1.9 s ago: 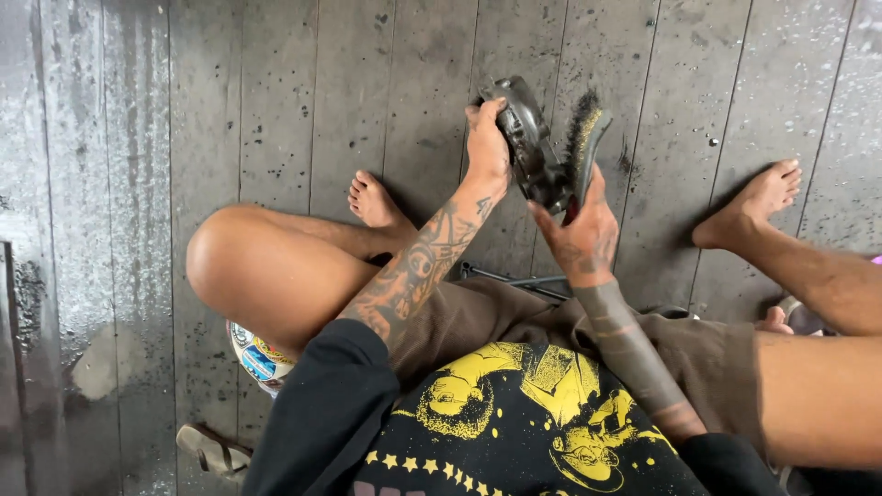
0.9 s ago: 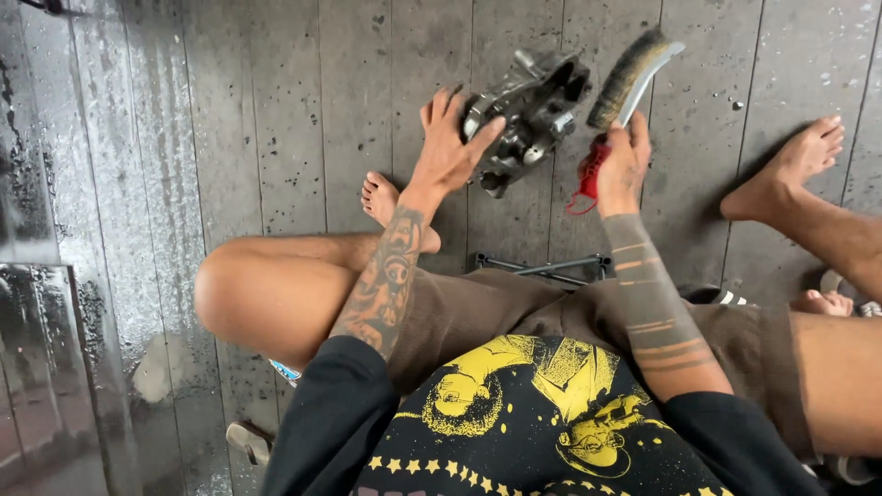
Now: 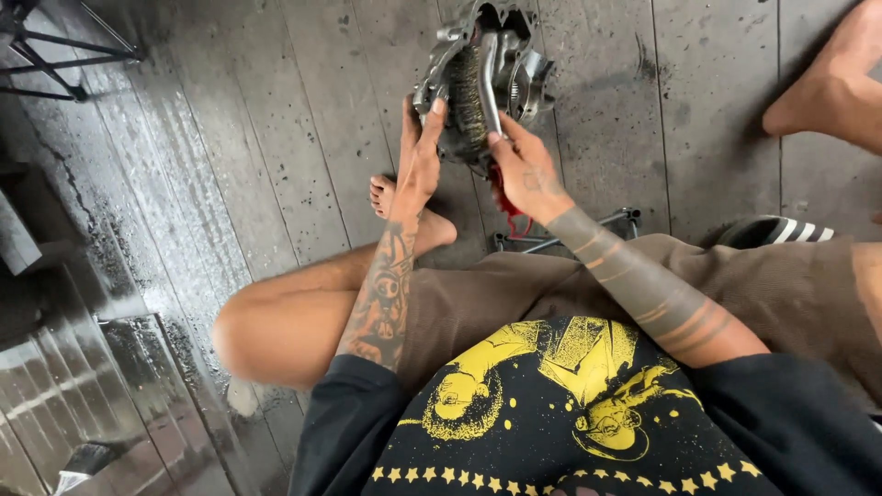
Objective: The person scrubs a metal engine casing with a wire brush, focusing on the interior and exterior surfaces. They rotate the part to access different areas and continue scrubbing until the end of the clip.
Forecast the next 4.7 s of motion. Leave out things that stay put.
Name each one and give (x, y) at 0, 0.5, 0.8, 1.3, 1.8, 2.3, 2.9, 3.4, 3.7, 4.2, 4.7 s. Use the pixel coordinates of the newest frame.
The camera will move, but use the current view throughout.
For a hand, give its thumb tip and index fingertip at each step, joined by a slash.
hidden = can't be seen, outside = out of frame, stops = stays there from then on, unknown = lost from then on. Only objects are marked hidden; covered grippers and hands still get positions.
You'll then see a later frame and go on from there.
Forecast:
wire brush with red handle: (492, 124) (491, 124) (496, 110) (471, 136) (480, 111) (501, 94) (494, 86) (469, 118) (495, 97) (507, 104) (523, 107)
left hand: (438, 103)/(405, 97) (429, 107)/(400, 106) (423, 108)/(395, 106) (427, 104)/(401, 109) (440, 104)/(404, 110) (434, 101)/(399, 109) (438, 93)/(404, 102) (426, 93)/(395, 106) (431, 100)/(397, 111) (433, 99)/(398, 111) (477, 118)/(437, 115)
right hand: (498, 134)/(494, 119) (492, 147)/(486, 125) (493, 137)/(485, 114) (484, 152)/(478, 125) (497, 139)/(489, 104) (499, 133)/(492, 102) (496, 117)/(492, 87) (486, 135)/(477, 103) (509, 119)/(503, 92) (506, 125)/(505, 110) (515, 111)/(515, 126)

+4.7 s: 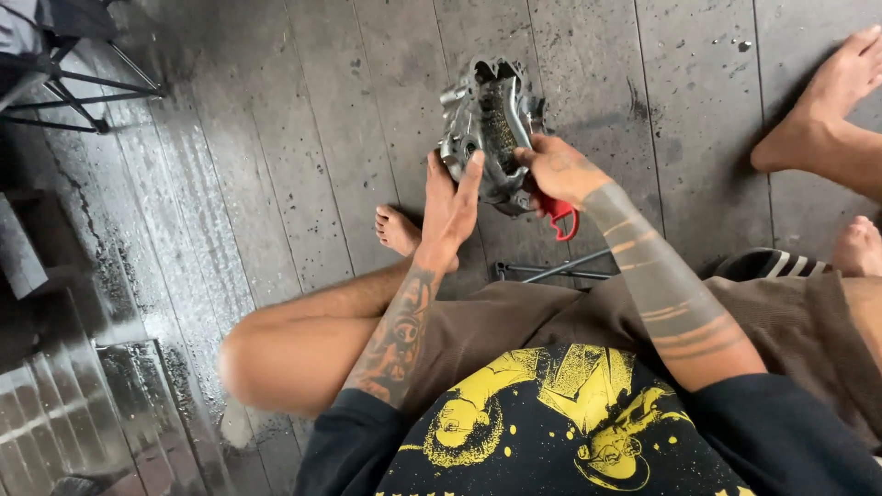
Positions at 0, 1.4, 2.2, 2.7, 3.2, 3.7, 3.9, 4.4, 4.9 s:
metal engine casing: (491, 135) (491, 132) (483, 132) (477, 134) (480, 133) (477, 134) (479, 131) (478, 134) (472, 128)
wire brush with red handle: (522, 145) (521, 129) (505, 147) (493, 157) (498, 141) (513, 128) (505, 142) (498, 146) (494, 129)
left hand: (480, 155)/(442, 151) (463, 171)/(437, 137) (446, 171)/(422, 138) (444, 173)/(436, 165) (445, 179)/(444, 184) (438, 177)/(439, 186) (436, 177)/(439, 189) (448, 170)/(444, 180) (447, 173)/(450, 164)
right hand: (515, 148)/(516, 162) (510, 145)/(511, 153) (501, 168)/(504, 174) (491, 169)/(494, 175) (495, 158)/(499, 165) (502, 152)/(509, 157) (499, 167)/(506, 163) (499, 155)/(499, 164) (492, 144)/(499, 162)

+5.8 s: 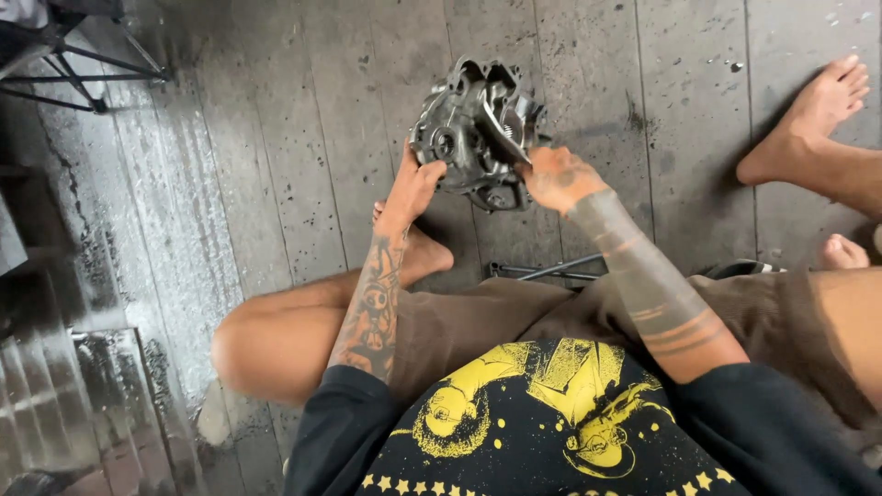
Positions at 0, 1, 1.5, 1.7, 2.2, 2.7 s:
metal engine casing: (477, 132) (484, 135) (487, 117) (486, 114) (474, 130) (478, 130)
wire brush with red handle: (517, 152) (447, 277) (487, 181) (486, 174) (510, 161) (499, 151)
left hand: (444, 170)/(439, 180) (453, 168)/(426, 135) (451, 173)/(441, 180) (444, 171)/(439, 177) (430, 168)/(426, 178) (425, 174)/(430, 181)
right hand: (520, 167)/(529, 179) (477, 280)/(497, 273) (501, 186)/(532, 204) (499, 185)/(530, 199) (514, 169)/(515, 144) (503, 157)/(494, 114)

